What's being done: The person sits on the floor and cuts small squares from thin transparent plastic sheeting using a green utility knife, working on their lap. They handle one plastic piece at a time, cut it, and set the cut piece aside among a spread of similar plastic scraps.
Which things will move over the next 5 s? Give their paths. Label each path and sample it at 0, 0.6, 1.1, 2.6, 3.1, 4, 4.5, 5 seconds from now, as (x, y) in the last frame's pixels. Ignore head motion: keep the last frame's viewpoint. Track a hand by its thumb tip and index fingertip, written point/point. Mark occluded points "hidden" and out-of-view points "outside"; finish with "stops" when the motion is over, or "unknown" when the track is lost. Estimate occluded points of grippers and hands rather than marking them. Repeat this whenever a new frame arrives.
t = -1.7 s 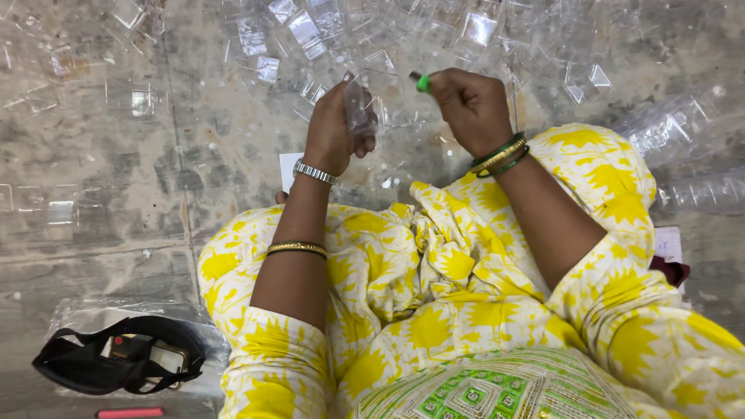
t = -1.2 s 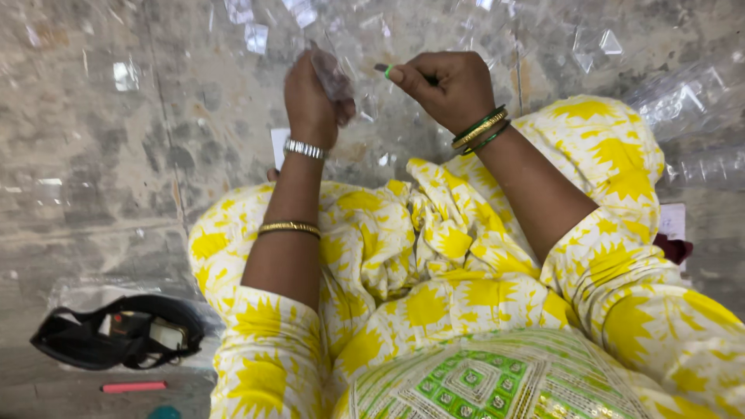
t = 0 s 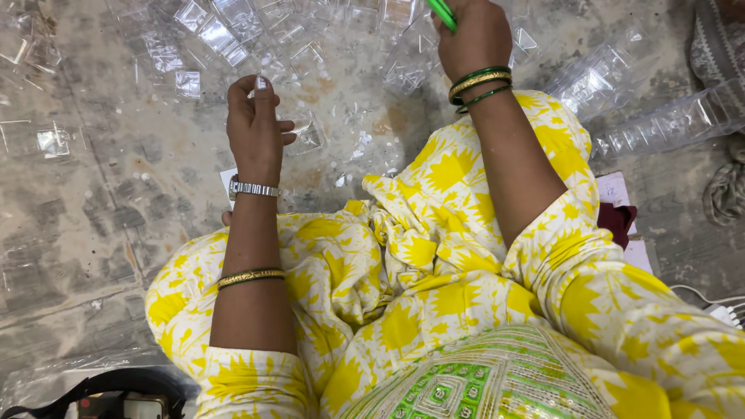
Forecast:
green utility knife: (442, 14) (447, 16) (431, 29) (325, 74) (314, 101) (457, 2) (359, 61) (317, 83)
clear plastic piece: (303, 136) (303, 136) (303, 136) (284, 102) (261, 104) (435, 14) hidden hidden
left hand: (264, 82)/(261, 81) (272, 84)/(257, 77) (274, 87)/(257, 79) (253, 82)/(281, 100) (219, 90)/(249, 97) (249, 77)/(252, 77) (251, 77)/(237, 71) (261, 75)/(243, 69)
right hand: (440, 21)/(438, 15) (432, 20)/(438, 9) (439, 42)/(427, 29) (325, 72)/(345, 87) (315, 106)/(334, 119) (451, 22)/(460, 26) (376, 64)/(359, 50) (330, 82)/(316, 66)

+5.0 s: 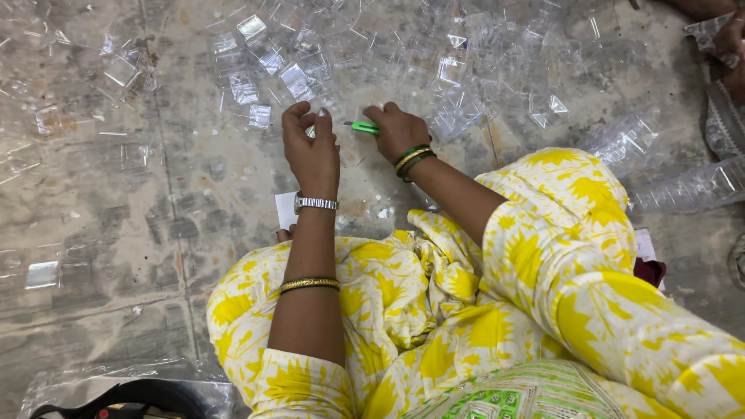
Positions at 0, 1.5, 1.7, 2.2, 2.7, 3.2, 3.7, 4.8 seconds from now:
green utility knife: (365, 127) (399, 123) (387, 145) (438, 123) (482, 96) (295, 121) (332, 139) (411, 131)
clear plastic piece: hidden (360, 141) (339, 141) (408, 121) hidden hidden hidden hidden
left hand: (325, 116)/(309, 109) (335, 120)/(353, 140) (309, 115)/(329, 132) (318, 110)/(347, 122) (321, 114)/(329, 116) (376, 108)/(345, 80) (340, 90)/(311, 66) (316, 115)/(339, 132)
right hand: (377, 128)/(367, 113) (400, 124)/(406, 125) (388, 152)/(393, 153) (418, 125)/(424, 121) (466, 100)/(474, 87) (305, 119)/(285, 104) (334, 121)/(321, 112) (400, 129)/(393, 129)

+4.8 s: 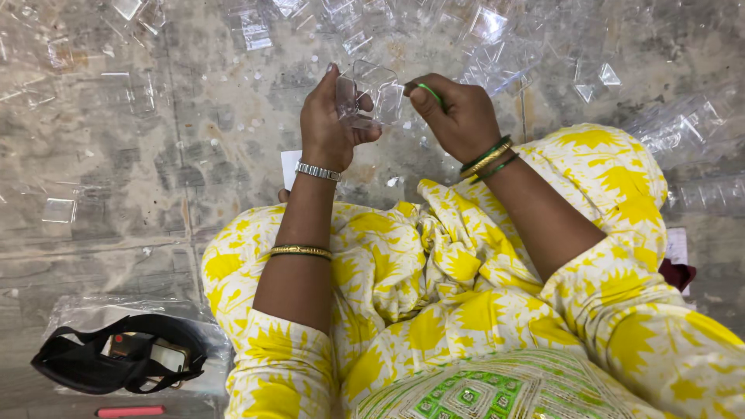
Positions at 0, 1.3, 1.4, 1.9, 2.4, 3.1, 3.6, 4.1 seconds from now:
green utility knife: (430, 93) (443, 106) (440, 108) (449, 112) (436, 124) (559, 21) (589, 21) (400, 109)
clear plastic piece: (369, 97) (355, 94) (387, 101) (413, 116) (423, 139) (524, 38) hidden hidden
left hand: (328, 67)/(352, 88) (325, 63)/(346, 81) (348, 66)/(369, 87) (391, 112)/(395, 108) (385, 173)/(382, 162) (329, 76)/(328, 84) (337, 78)/(335, 86) (326, 69)/(333, 81)
right hand: (417, 90)/(411, 89) (416, 81)/(411, 92) (410, 87)/(410, 92) (418, 102)/(414, 104) (410, 136)/(397, 132) (532, 27)/(552, 23) (552, 18)/(564, 16) (414, 112)/(395, 93)

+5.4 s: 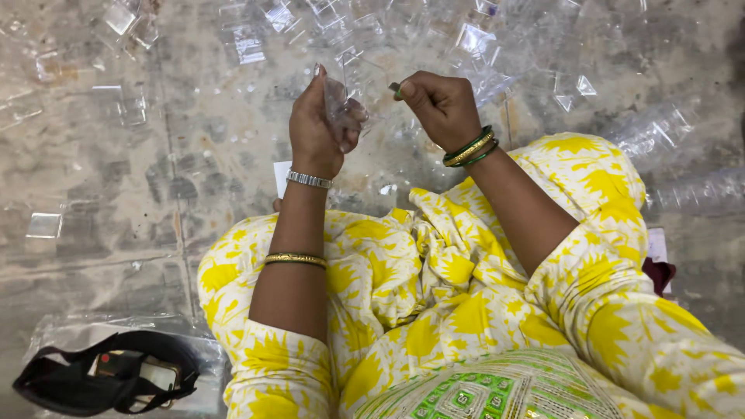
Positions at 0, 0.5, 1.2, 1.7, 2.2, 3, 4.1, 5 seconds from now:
green utility knife: (400, 91) (401, 90) (426, 98) (436, 87) (450, 80) (432, 89) (395, 149) (410, 160)
clear plastic piece: (349, 102) (363, 99) (379, 102) (400, 93) (411, 81) (390, 91) hidden hidden
left hand: (314, 68)/(339, 92) (328, 75)/(347, 99) (354, 76)/(357, 95) (372, 98)/(363, 100) (370, 97)/(370, 99) (356, 84)/(351, 110) (300, 74)/(305, 84) (309, 88)/(302, 88)
right hand: (403, 87)/(401, 97) (402, 87)/(404, 97) (396, 96)/(396, 91) (415, 85)/(417, 82) (422, 81)/(425, 78) (407, 82)/(408, 77) (381, 159)/(397, 156) (433, 87)/(486, 55)

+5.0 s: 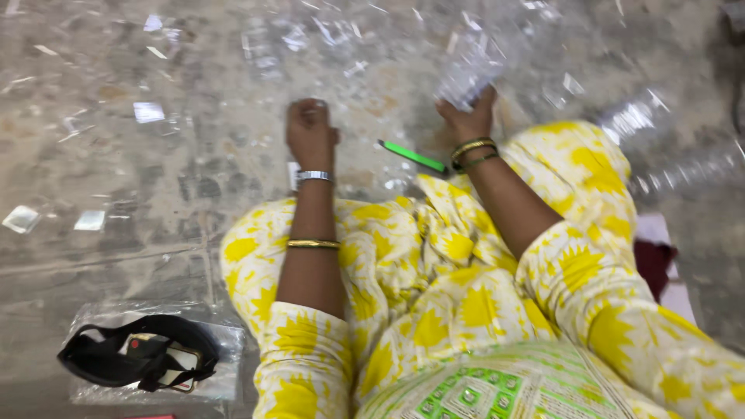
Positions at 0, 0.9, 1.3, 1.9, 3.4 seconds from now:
stack of nested clear plastic pieces: (475, 64) outside (744, 211) (714, 199) hidden
left hand: (321, 97)/(315, 98) (299, 111)/(290, 109) (311, 122)/(302, 116) (319, 162)/(309, 149) (311, 165)/(304, 153)
right hand: (433, 93)/(480, 63) (715, 244)/outside (675, 208)/(743, 198) (549, 202)/(578, 184) (580, 205)/(577, 198)

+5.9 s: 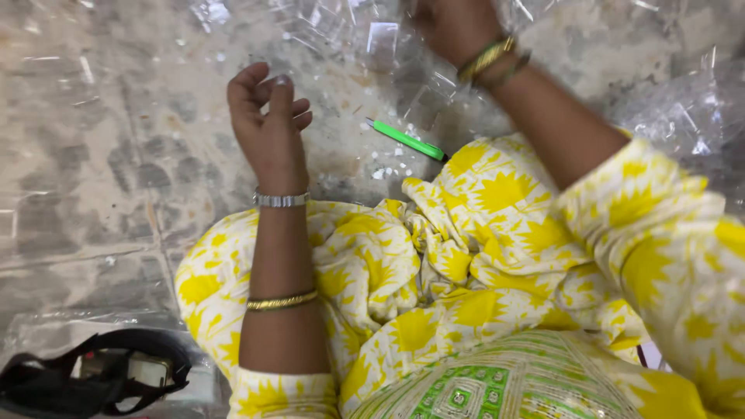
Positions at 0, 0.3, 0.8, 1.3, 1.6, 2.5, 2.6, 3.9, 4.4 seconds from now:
green utility knife: (407, 140) (379, 119) (414, 89) (388, 92) (396, 75) (426, 83) (421, 85) (396, 109) (395, 125)
clear plastic piece: hidden hidden hidden hidden (359, 74) (384, 104) (368, 90) (343, 88) (340, 87)
left hand: (284, 84)/(265, 69) (288, 63)/(268, 51) (299, 58)/(281, 49) (311, 67)/(297, 61) (321, 61)/(310, 59) (331, 50)/(353, 78) (317, 48)/(341, 79) (311, 63)/(325, 90) (295, 59)/(315, 74)
right hand: (404, 47)/(400, 43) (394, 133)/(396, 130) (421, 90)/(410, 70) (402, 94)/(396, 72) (392, 66)/(394, 59) (393, 76)/(397, 85) (391, 80)/(396, 90) (392, 96)/(404, 110) (395, 83)/(388, 118)

